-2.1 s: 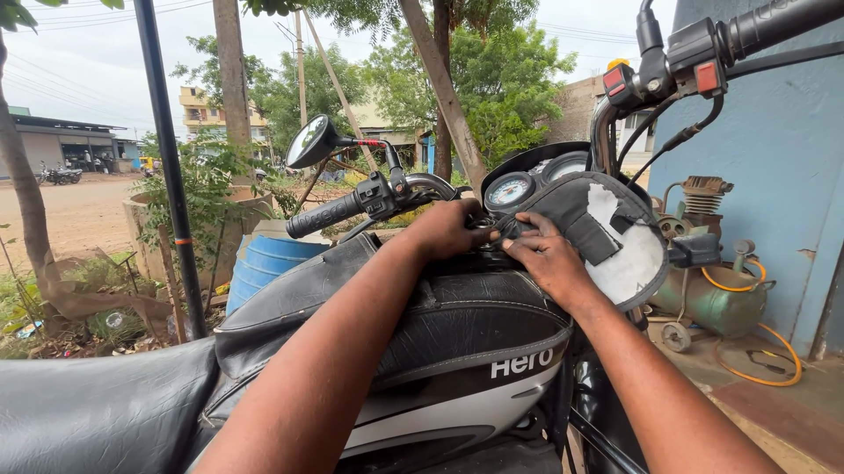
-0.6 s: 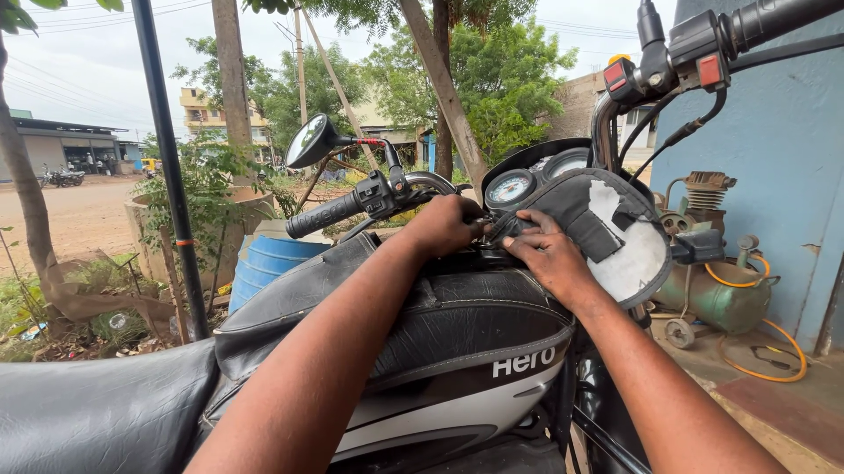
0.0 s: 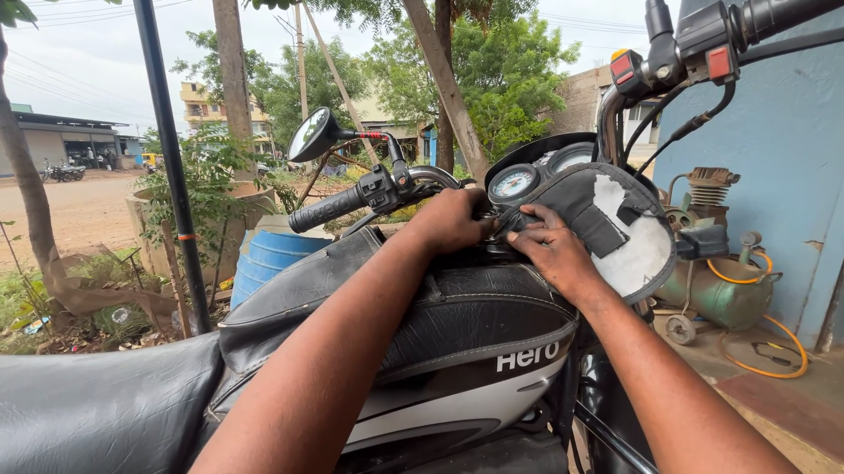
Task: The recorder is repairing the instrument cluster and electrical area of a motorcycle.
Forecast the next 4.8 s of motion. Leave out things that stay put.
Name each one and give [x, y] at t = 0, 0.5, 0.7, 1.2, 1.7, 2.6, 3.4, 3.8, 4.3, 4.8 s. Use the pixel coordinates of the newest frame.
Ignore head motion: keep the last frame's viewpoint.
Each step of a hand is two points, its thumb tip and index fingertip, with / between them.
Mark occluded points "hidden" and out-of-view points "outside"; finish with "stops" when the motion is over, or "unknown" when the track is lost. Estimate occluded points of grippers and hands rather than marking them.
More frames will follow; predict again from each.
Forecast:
black tank cover flap with white lining: [605, 228] [607, 227] [607, 227] [608, 227] [610, 227] [606, 226] [598, 226] [560, 225] [458, 228] [483, 254]
motorcycle key with tan fob: hidden hidden hidden hidden hidden hidden [458, 175] [426, 161] [384, 142] [421, 141]
left hand: [496, 226]/[482, 209] [495, 225]/[483, 212] [499, 226]/[480, 214] [495, 224]/[490, 213] [503, 224]/[489, 214] [503, 220]/[486, 211] [459, 162]/[440, 162] [422, 154]/[406, 143] [392, 140]/[377, 135] [439, 130]/[446, 134]
right hand: [511, 239]/[511, 243] [511, 239]/[510, 243] [512, 239]/[511, 244] [511, 239]/[512, 244] [513, 239]/[513, 242] [510, 237]/[511, 239] [539, 231]/[550, 221] [598, 211]/[609, 203] [476, 302]/[509, 246] [430, 321]/[469, 255]

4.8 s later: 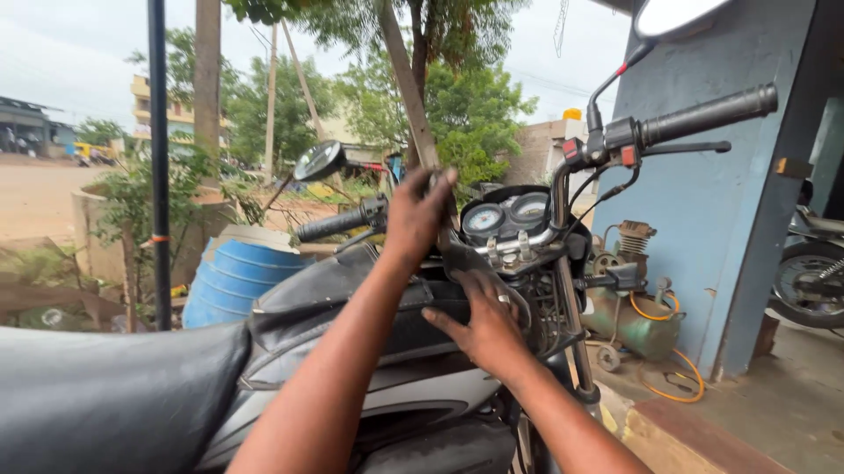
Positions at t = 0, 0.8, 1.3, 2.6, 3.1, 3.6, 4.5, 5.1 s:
black tank cover flap with white lining: [472, 270] [452, 271] stops
motorcycle key with tan fob: [434, 182] [474, 306] [566, 242] [503, 220] hidden hidden [507, 231] [507, 231]
left hand: [449, 176]/[451, 178] [507, 258]/[508, 298] [414, 280]/[427, 250] [392, 267]/[393, 266] [394, 266]/[395, 264] [395, 267]/[395, 267] [395, 262]/[399, 260] [398, 262]/[402, 261]
right hand: [427, 319]/[459, 271] [505, 289]/[506, 279] [573, 238]/[569, 240] [496, 224]/[495, 215] [496, 226]/[503, 217] [499, 227]/[506, 221] [634, 147]/[691, 128] [645, 147]/[699, 129]

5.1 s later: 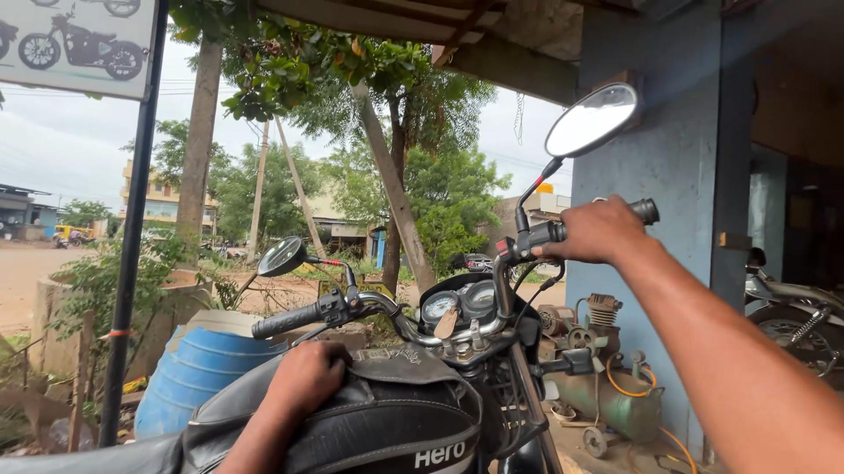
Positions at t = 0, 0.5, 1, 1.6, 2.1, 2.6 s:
left hand: [340, 365]/[345, 363] [334, 371]/[340, 367] [329, 375]/[335, 370] [323, 370]/[334, 365] [318, 351]/[323, 338] [320, 355]/[322, 348]
right hand: [536, 262]/[578, 245] [529, 262]/[588, 253] [528, 266]/[585, 251] [532, 273]/[583, 239] [532, 274]/[569, 228] [531, 272]/[569, 230]

